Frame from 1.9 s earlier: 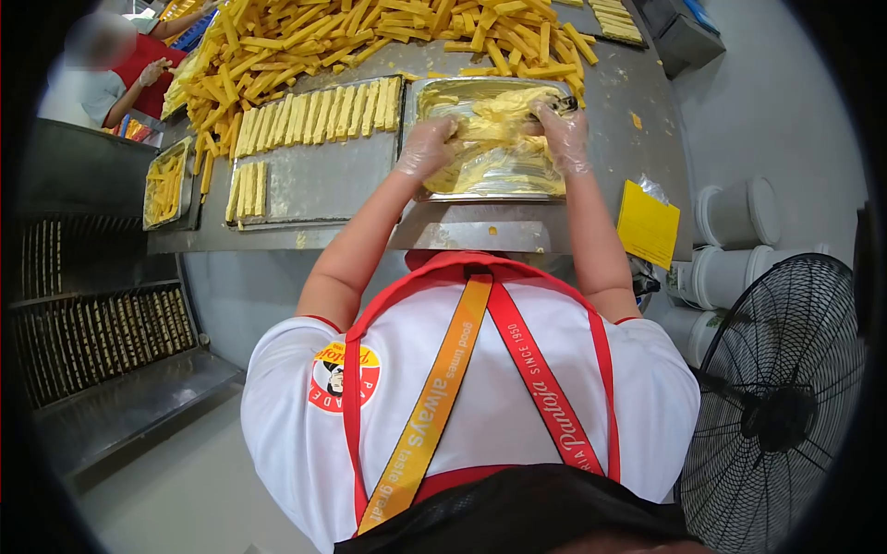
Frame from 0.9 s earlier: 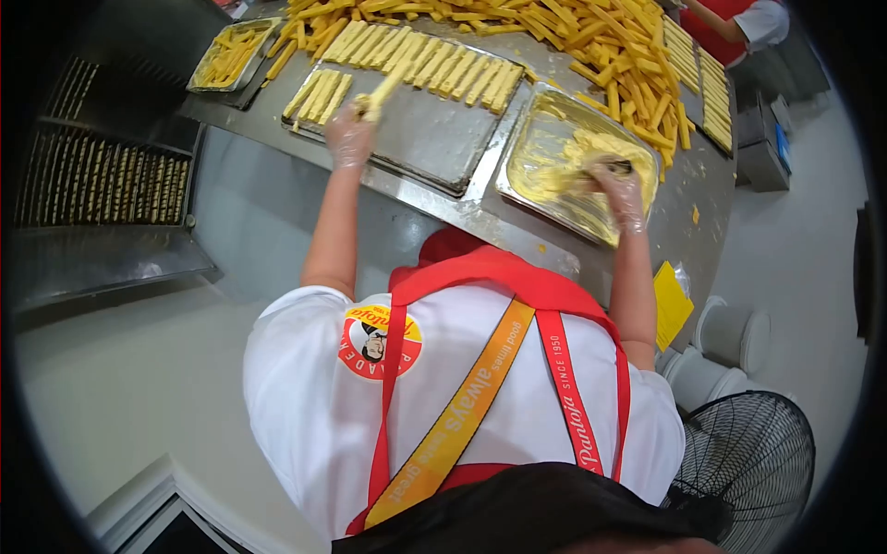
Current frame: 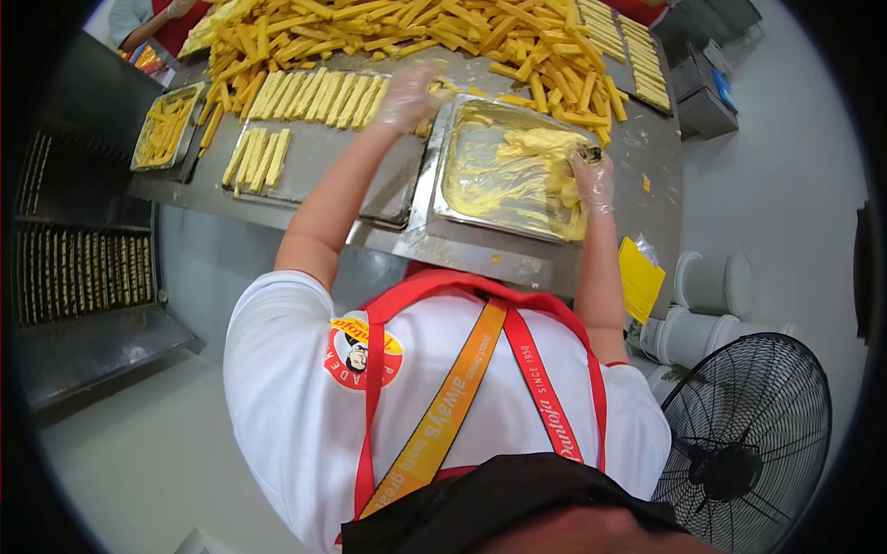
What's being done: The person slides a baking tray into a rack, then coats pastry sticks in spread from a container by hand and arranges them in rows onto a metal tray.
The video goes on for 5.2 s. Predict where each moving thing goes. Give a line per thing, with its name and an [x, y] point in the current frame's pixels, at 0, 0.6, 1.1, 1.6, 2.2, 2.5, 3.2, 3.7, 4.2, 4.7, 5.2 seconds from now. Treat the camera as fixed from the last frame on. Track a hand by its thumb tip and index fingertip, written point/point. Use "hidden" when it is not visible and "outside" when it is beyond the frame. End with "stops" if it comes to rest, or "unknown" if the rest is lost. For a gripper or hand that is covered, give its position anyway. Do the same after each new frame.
dark-handled spatula: [586, 157] [558, 159] [587, 163] [559, 171] [569, 169] [571, 169] [572, 157] [564, 170] [545, 164] [589, 149] [568, 151]
yellow pastry stick: hidden hidden [528, 136] [500, 154] [501, 160] [502, 163] [506, 161] [290, 155] stops
left hand: [443, 96]/[437, 68] [538, 111]/[535, 99] [521, 135]/[516, 123] [493, 158]/[502, 121] [492, 161]/[479, 157] [487, 163]/[480, 158] [483, 164]/[488, 147] [283, 178]/[279, 175] [288, 178]/[263, 171] [515, 89]/[504, 58] [519, 83]/[511, 68]
right hand: [560, 157]/[564, 152] [551, 155]/[555, 151] [581, 156]/[583, 153] [550, 161]/[550, 155] [553, 161]/[556, 156] [563, 159]/[562, 155] [560, 149]/[560, 141] [556, 161]/[560, 156] [536, 163]/[535, 160] [570, 148]/[572, 146] [558, 152]/[562, 142]

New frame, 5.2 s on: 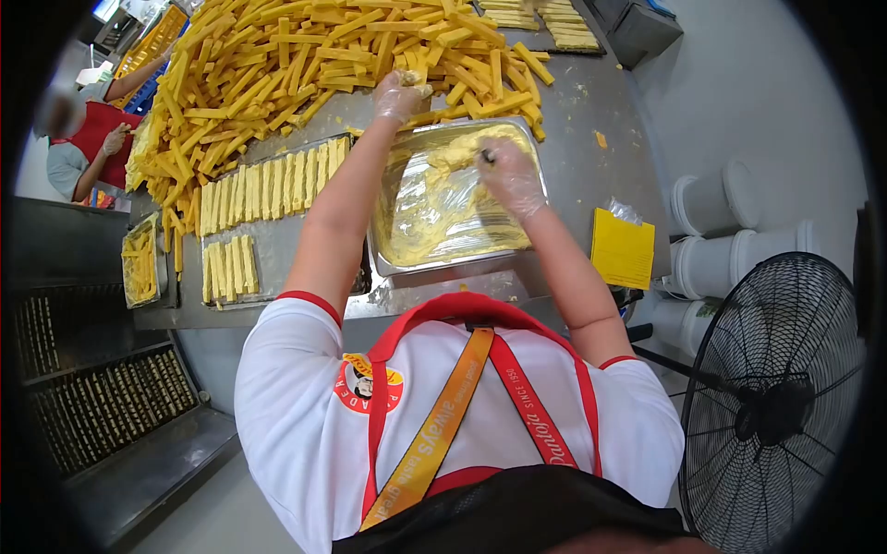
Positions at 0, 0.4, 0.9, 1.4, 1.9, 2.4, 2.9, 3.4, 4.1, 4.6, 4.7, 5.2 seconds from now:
dark-handled spatula: [486, 157] [544, 139] [511, 161] [517, 168] [503, 174] [496, 186] [513, 158] [496, 162] [491, 174] [513, 139] [483, 157] [504, 166]
yellow pastry stick: [420, 87] [400, 118] [436, 191] [441, 188] [442, 189] [437, 198] [442, 202] [439, 190] [256, 261] stops
left hand: [425, 95]/[412, 83] [394, 137]/[386, 121] [421, 201]/[406, 182] [412, 205]/[408, 180] [416, 206]/[410, 191] [419, 210]/[409, 198] [411, 215]/[420, 203] [411, 215]/[412, 199] [262, 290]/[254, 289] [266, 246]/[243, 243] [296, 201]/[271, 190] [487, 117]/[479, 100]
right hand: [475, 163]/[477, 149] [519, 141]/[522, 132] [500, 161]/[505, 153] [497, 167]/[499, 162] [489, 173]/[490, 164] [480, 187]/[481, 179] [491, 159]/[496, 148] [475, 164]/[480, 152] [474, 173]/[484, 163] [487, 145]/[488, 139] [476, 159]/[476, 149] [491, 175]/[494, 164]

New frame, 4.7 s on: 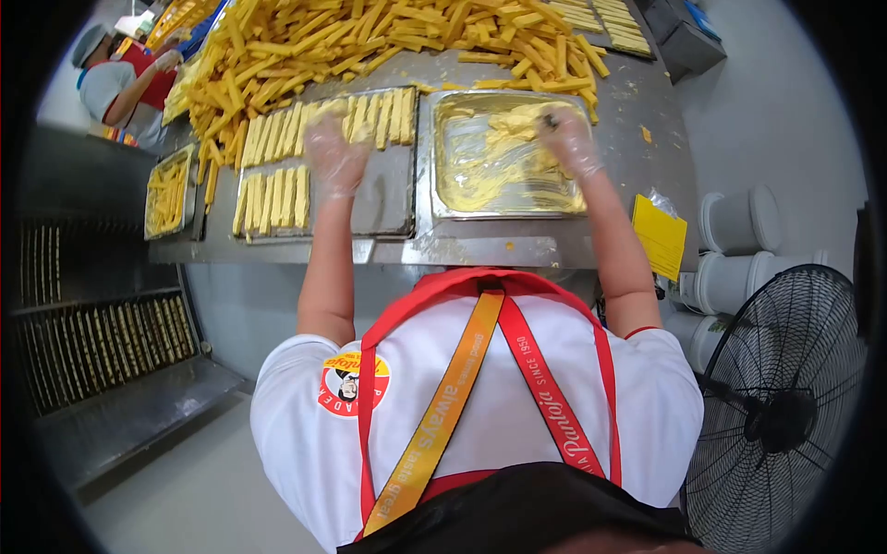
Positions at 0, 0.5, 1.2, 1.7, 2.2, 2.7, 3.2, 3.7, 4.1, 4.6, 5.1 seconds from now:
dark-handled spatula: [549, 122] [568, 132] [584, 121] [566, 133] [573, 125] [557, 138] [554, 115] [561, 120] [561, 138] [571, 115] [573, 108]
yellow pastry stick: hidden [554, 84] [498, 145] [505, 145] [494, 141] [488, 149] [502, 151] [478, 154] [314, 187] stops
left hand: [364, 130]/[342, 114] [549, 92]/[542, 77] [483, 145]/[481, 129] [479, 155]/[485, 124] [468, 154]/[469, 124] [474, 153]/[462, 139] [471, 157]/[481, 150] [445, 174]/[453, 159] [316, 217]/[307, 213] [315, 217]/[291, 219] [498, 97]/[489, 80]
right hand: [542, 122]/[543, 115] [557, 137]/[558, 130] [572, 118]/[574, 112] [553, 130]/[553, 124] [554, 123]/[554, 119] [546, 132]/[545, 127] [543, 113]/[542, 110] [547, 114]/[552, 111] [548, 129]/[553, 123] [550, 112]/[551, 112] [556, 109]/[560, 105]

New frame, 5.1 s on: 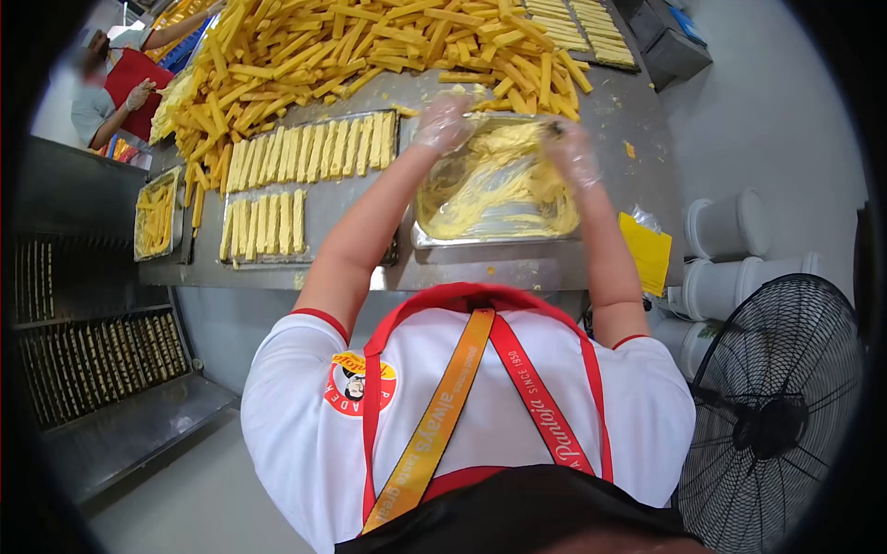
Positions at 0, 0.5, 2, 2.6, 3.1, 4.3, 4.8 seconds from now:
dark-handled spatula: [553, 130] [527, 160] [562, 132] [540, 157] [553, 134] [546, 146] [565, 132]
yellow pastry stick: [466, 78] [467, 77] [492, 164] [482, 172] [494, 174] [313, 212] [323, 218]
left hand: [477, 121]/[468, 103] [499, 93]/[493, 82] [463, 171]/[458, 149] [463, 180]/[452, 168] [462, 181]/[469, 174] [320, 226]/[297, 225] [503, 105]/[500, 86]
right hand: [536, 133]/[540, 127] [522, 160]/[522, 147] [540, 135]/[543, 127] [530, 154]/[529, 146] [536, 130]/[537, 125] [530, 153]/[530, 151] [546, 136]/[551, 130]

